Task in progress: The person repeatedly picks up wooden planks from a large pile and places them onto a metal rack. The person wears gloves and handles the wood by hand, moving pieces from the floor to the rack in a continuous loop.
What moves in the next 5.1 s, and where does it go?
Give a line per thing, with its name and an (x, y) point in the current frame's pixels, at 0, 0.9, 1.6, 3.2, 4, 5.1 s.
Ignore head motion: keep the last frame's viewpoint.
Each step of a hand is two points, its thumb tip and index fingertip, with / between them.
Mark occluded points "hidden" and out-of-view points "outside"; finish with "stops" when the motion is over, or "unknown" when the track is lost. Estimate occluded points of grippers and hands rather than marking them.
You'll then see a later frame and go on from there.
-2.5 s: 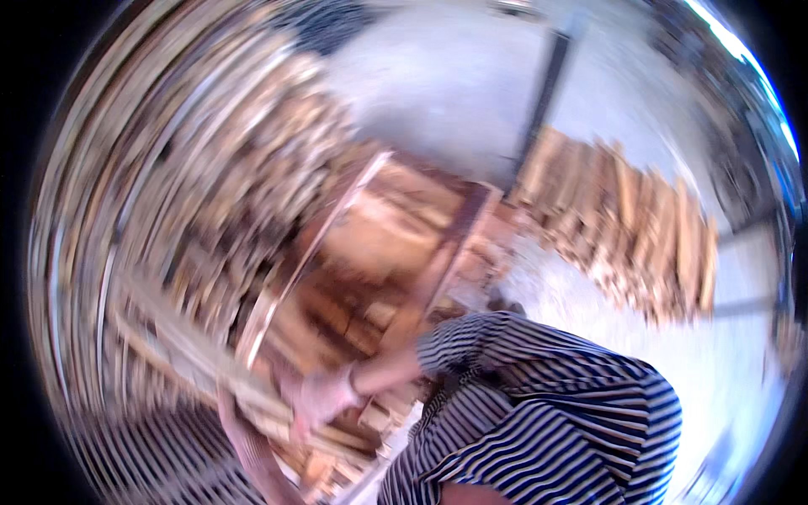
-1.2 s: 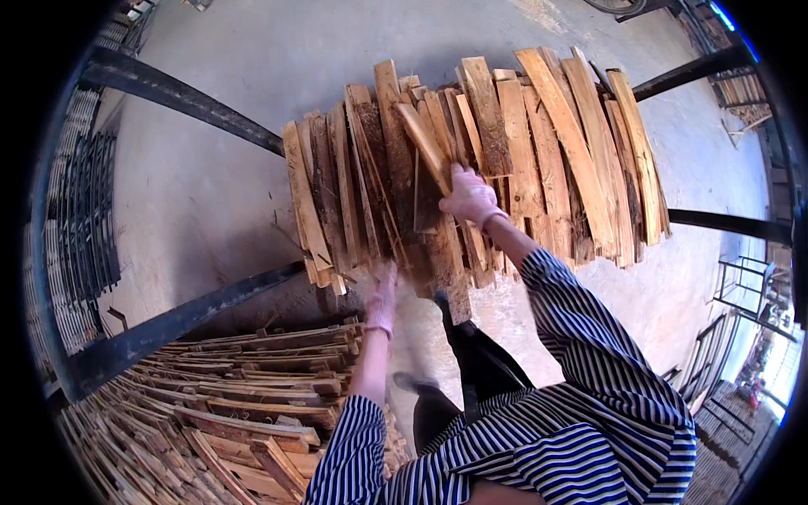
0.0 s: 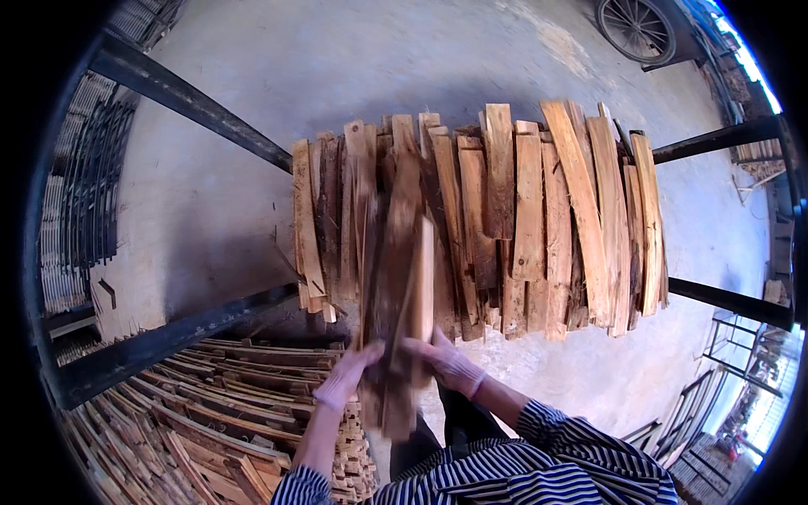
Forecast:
bundle of bark-edged planks: (398, 309) outside outside outside stops
bundle of pale planks: hidden hidden hidden hidden (426, 263) (461, 281)
left hand: (380, 338)/(379, 334) outside outside outside/(316, 496) (413, 343)/(412, 332) (389, 278)/(372, 267)
right hand: (404, 327)/(421, 314) outside outside (436, 440)/(450, 416) (448, 326)/(467, 304) (477, 371)/(470, 342)

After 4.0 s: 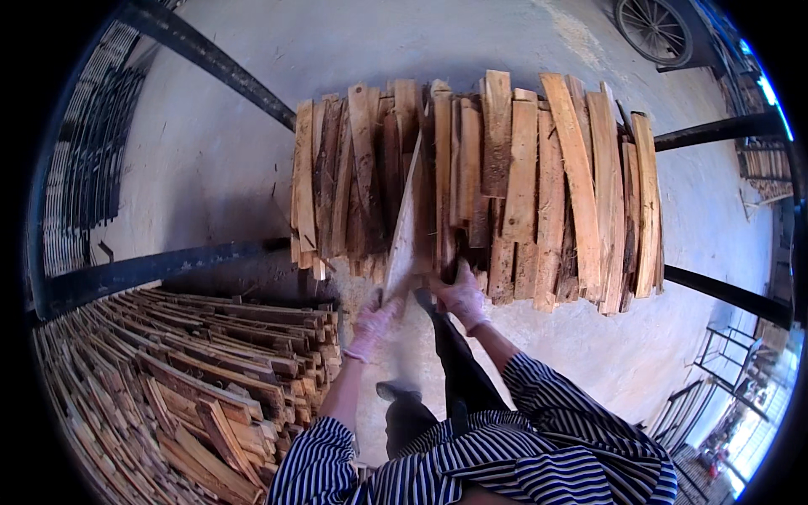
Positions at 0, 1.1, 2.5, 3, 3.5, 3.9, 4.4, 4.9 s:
bundle of pale planks: (417, 221) (448, 233) (571, 187) (544, 225) (323, 349) outside (245, 498) outside
left hand: (398, 302)/(398, 291) (380, 235)/(364, 224) (547, 240)/(548, 246) (528, 305)/(509, 262) (387, 482)/(330, 431) outside (262, 495)/(253, 490) outside
right hand: (433, 285)/(455, 266) (456, 326)/(453, 298) (567, 246)/(580, 249) (549, 261)/(523, 253) (390, 407)/(373, 377) outside outside outside

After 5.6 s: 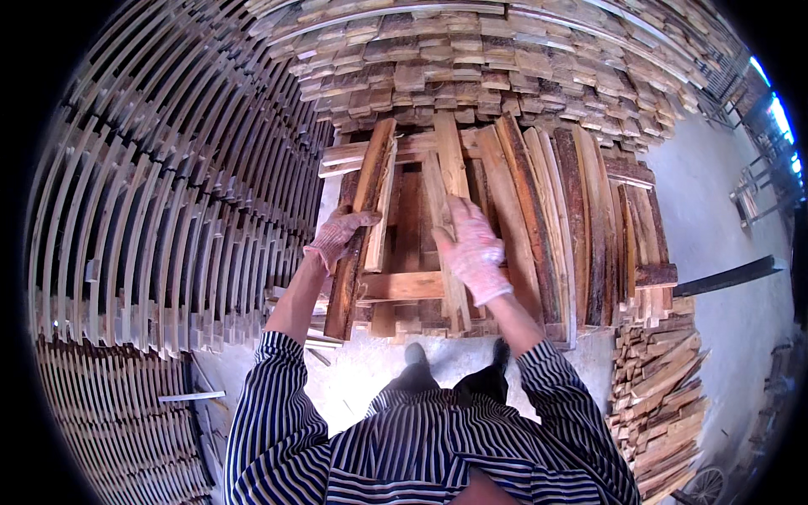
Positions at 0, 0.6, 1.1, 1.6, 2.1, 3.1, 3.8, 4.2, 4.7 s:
orange-brown bark-edged plank: (357, 227) (328, 241) (429, 243) (348, 219) (317, 229) (449, 217) (314, 226) (314, 232) (313, 225)
pale plank with a knot: (444, 246) (447, 234) (447, 234) (447, 234) (447, 234) (506, 252) (386, 231) (339, 251) (339, 251)
short pale board: hidden hidden (550, 165) (559, 162) (392, 157) (505, 165) (366, 171) (335, 182) (335, 182)
long pale plank: (509, 225) (509, 225) (509, 225) (509, 225) (509, 225) (509, 225) (509, 225) (509, 225) (443, 208)
left hand: (377, 216)/(376, 214) (341, 217)/(337, 214) (439, 220)/(424, 223) (366, 207)/(353, 200) (332, 220)/(325, 216) (464, 205)/(438, 197) (332, 208)/(320, 198) (315, 205)/(315, 196) (317, 199)/(315, 192)
right hand: (438, 233)/(454, 197) (372, 245)/(387, 205) (540, 218)/(562, 184) (545, 210)/(565, 181) (392, 208)/(411, 174) (499, 223)/(522, 179) (367, 225)/(388, 181) (330, 207)/(348, 181) (442, 223)/(452, 198)

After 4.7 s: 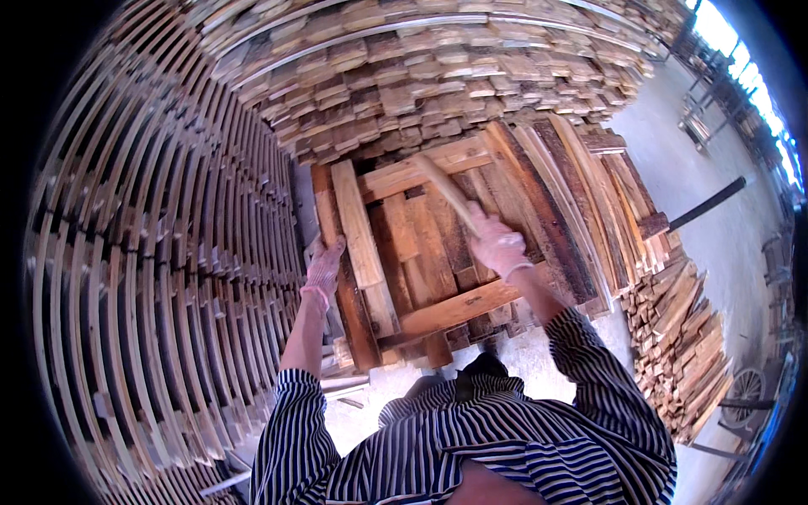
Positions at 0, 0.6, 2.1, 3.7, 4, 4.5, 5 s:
orange-brown bark-edged plank: (341, 268) (350, 259) (347, 259) (354, 252) (330, 263) stops
long pale plank: (473, 221) (405, 253) hidden hidden hidden hidden hidden
wide cream plank: hidden hidden (546, 221) (421, 242) stops
narrow tan plank: hidden hidden hidden (589, 214) (489, 223) (434, 243) (434, 243)
reddish plank: hidden hidden hidden (614, 213) (614, 213) (588, 197) (529, 227)
left hand: (337, 240)/(330, 233) (356, 229)/(344, 224) (352, 229)/(343, 223) (362, 222)/(351, 221) (337, 233)/(330, 229) (338, 243)/(323, 232) (340, 236)/(320, 237)
right hand: (477, 236)/(480, 209) (540, 202)/(551, 180) (533, 221)/(539, 195) (594, 196)/(605, 180) (486, 216)/(489, 195) (579, 186)/(578, 167) (531, 207)/(520, 192)

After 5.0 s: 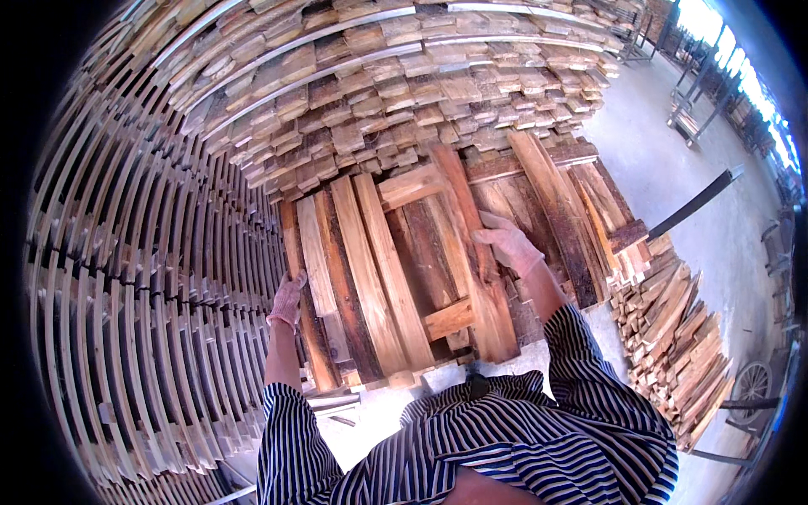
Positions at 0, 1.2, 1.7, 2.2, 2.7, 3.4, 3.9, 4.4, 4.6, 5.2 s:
orange-brown bark-edged plank: (303, 297) (299, 296) (305, 294) (305, 298) (302, 297) (296, 287) (301, 278) stops
reddish plank: (475, 252) (383, 260) stops
yellowish plank: (553, 202) (451, 259) (416, 267) (416, 267) hidden hidden hidden hidden hidden hidden
broad tan plank: hidden (560, 214) (563, 203) (447, 259) (415, 258) (406, 255) stops
light wooden crosspiece: hidden (424, 177) (424, 177) (424, 177) (424, 177) (424, 177) (424, 177) (408, 172) (422, 173) (417, 174)
left hand: (304, 270)/(290, 271) (296, 283)/(294, 273) (294, 273)/(289, 267) (307, 267)/(295, 268) (292, 282)/(302, 268) (288, 273)/(299, 268) (275, 249)/(280, 244) (273, 256)/(279, 250) (290, 236)/(299, 237) (277, 240)/(286, 244)
right hand: (477, 232)/(471, 216) (428, 236)/(443, 213) (545, 202)/(549, 190) (446, 233)/(444, 224) (419, 239)/(421, 233) (442, 220)/(457, 205) (447, 204)/(446, 176) (410, 206)/(398, 172) (421, 204)/(414, 169) (419, 207)/(408, 178)

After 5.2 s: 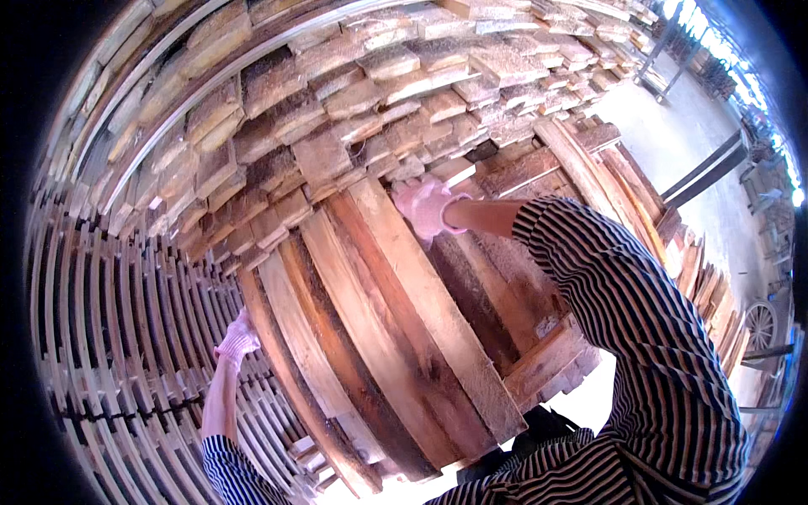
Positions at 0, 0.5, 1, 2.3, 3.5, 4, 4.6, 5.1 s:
light wooden crosspiece: (423, 189) (431, 189) (479, 184) (479, 184) (479, 184) (479, 184) (479, 184) hidden
golden wooden slat: (591, 187) (591, 187) (621, 207) (477, 306) (487, 327) (487, 327) (487, 327) hidden
long greyish-tan plank: hidden hidden hidden (646, 263) (646, 263) (523, 293) (494, 297) hidden
short thin wooden strip: hidden hidden (715, 251) (715, 251) (715, 251) (715, 251) (703, 268) (595, 265)
left hand: (251, 298)/(263, 299) (241, 297)/(257, 290) (297, 337)/(263, 311) (437, 318)/(377, 273) (434, 316)/(371, 276) (431, 317)/(369, 275) (424, 324)/(367, 283) (438, 308)/(387, 265)
right hand: (433, 234)/(410, 196) (412, 215)/(403, 203) (608, 208)/(610, 183) (461, 279)/(457, 274) (514, 298)/(516, 261) (499, 289)/(500, 253) (611, 251)/(617, 213) (477, 238)/(487, 217)

